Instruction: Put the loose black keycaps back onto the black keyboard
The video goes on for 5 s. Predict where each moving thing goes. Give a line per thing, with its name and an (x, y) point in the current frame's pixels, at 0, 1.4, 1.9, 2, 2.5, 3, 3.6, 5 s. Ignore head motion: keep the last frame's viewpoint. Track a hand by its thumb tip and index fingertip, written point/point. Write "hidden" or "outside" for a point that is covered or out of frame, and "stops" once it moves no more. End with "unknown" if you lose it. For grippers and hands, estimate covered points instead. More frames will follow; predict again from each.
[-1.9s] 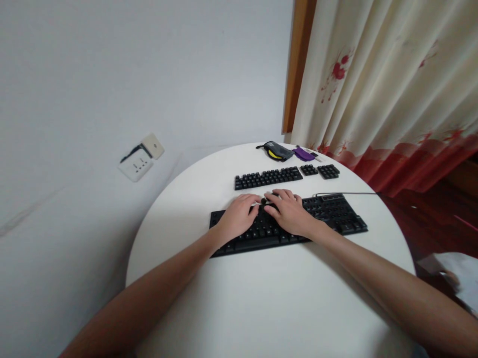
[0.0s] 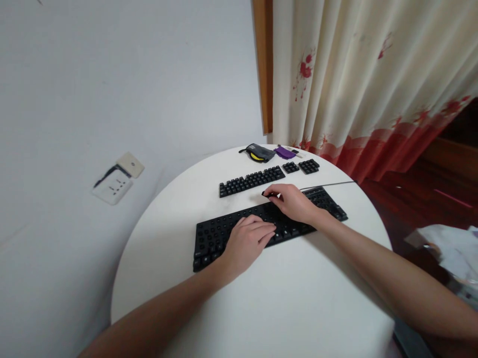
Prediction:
black keycap: (266, 194) (268, 197) (272, 204) (276, 207) (282, 226) (282, 227) (283, 225) hidden
right hand: (271, 198)/(264, 197) (273, 202)/(263, 194) (276, 208)/(271, 205) (281, 211)/(275, 209) (289, 230)/(282, 228) (288, 230)/(282, 227) (286, 224)/(287, 219) (277, 206)/(280, 210)

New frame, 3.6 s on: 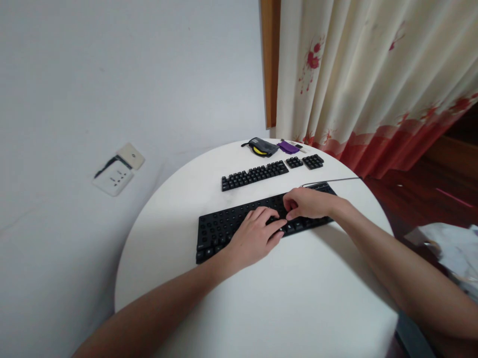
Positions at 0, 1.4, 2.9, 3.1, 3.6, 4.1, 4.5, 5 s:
black keycap: hidden hidden hidden hidden hidden (312, 166) (311, 166) (294, 177)
left hand: (282, 234)/(289, 224) (279, 234)/(280, 229) (281, 237)/(285, 222) stops
right hand: (289, 219)/(290, 214) (280, 200)/(283, 204) (292, 220)/(285, 210) (292, 216)/(286, 209) (285, 200)/(286, 203) (320, 168)/(312, 163) (315, 171)/(309, 166) (298, 179)/(292, 177)

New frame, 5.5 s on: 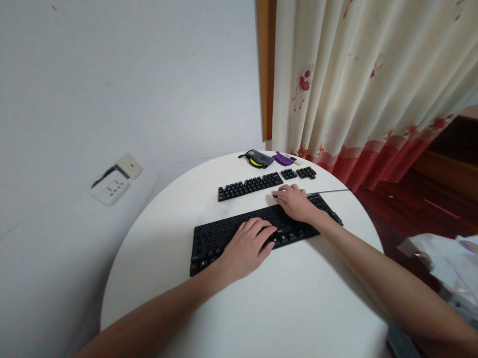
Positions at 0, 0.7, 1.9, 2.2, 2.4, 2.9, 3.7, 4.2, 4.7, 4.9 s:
black keycap: (275, 196) (274, 193) (319, 220) (320, 220) hidden hidden hidden hidden hidden hidden
black keycap: hidden hidden (306, 173) (303, 174) (304, 174) (322, 214) (322, 216) hidden hidden hidden
left hand: (272, 242)/(278, 230) (276, 197)/(277, 194) (320, 220)/(320, 218) (322, 219)/(321, 220) (323, 222)/(322, 222) (321, 222)/(320, 221) (321, 224)/(320, 223) (320, 225)/(322, 220) stops
right hand: (278, 198)/(273, 195) (280, 194)/(275, 193) (305, 175)/(304, 175) (302, 175)/(302, 175) (306, 174)/(304, 173) (325, 215)/(324, 215) (327, 221)/(321, 222) (321, 177)/(316, 175) (316, 177)/(312, 177) (315, 177)/(311, 176)

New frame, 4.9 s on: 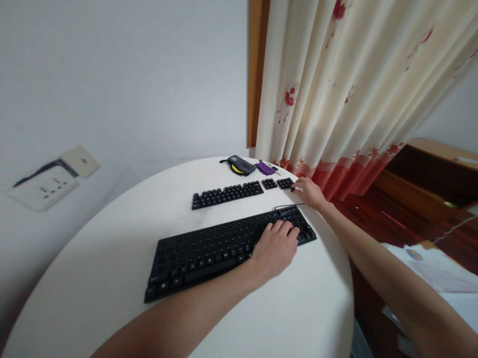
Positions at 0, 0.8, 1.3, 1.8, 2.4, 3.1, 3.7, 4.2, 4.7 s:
black keyboard: (243, 243) (243, 243) (243, 243) (243, 243) (243, 243) (243, 243) (243, 244) (258, 236) (269, 225)
black keycap: (292, 189) (303, 224) (303, 230) (302, 229) hidden hidden hidden hidden hidden
left hand: (298, 241)/(299, 234) (298, 240)/(300, 235) (299, 242)/(301, 234) (301, 244)/(300, 234) (298, 240)/(295, 237) (300, 243)/(296, 241) (158, 262)/(159, 234) (184, 286)/(178, 236) (197, 232)/(198, 219)
right hand: (295, 190)/(291, 188) (306, 226)/(300, 224) (307, 228)/(298, 229) (307, 237)/(299, 228) (309, 240)/(300, 229) (307, 245)/(299, 235) (299, 244)/(293, 230) (297, 239)/(297, 221) (287, 217)/(286, 204)

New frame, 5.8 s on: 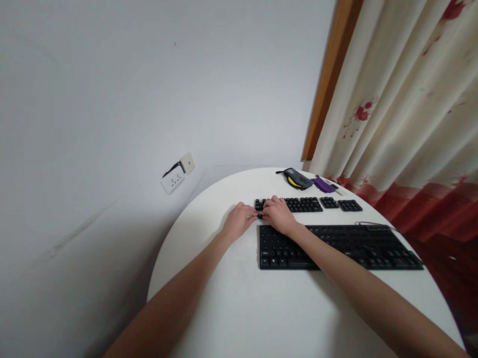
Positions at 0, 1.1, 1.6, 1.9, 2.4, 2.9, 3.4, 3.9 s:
black keycap: (259, 216) (267, 239) (268, 243) stops
black keycap: (264, 213) (278, 236) stops
left hand: (258, 217)/(260, 217) (267, 239)/(267, 243) (269, 245)/(270, 248) stops
right hand: (263, 217)/(264, 217) (282, 238)/(277, 239) (284, 239)/(278, 239) (280, 243)/(276, 244) stops

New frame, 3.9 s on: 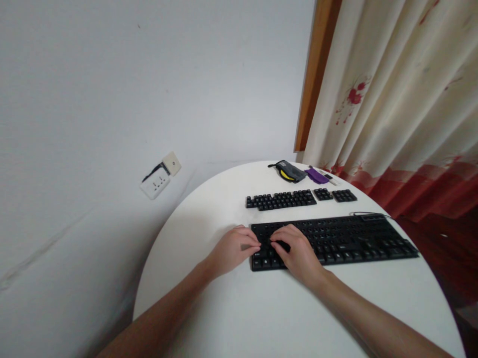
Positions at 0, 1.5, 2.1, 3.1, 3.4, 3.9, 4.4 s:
left hand: (260, 248)/(262, 249) (260, 240)/(263, 244) (260, 240)/(264, 245) (261, 242)/(266, 244) (258, 239)/(265, 240) (252, 239)/(265, 240) (252, 247)/(271, 249)

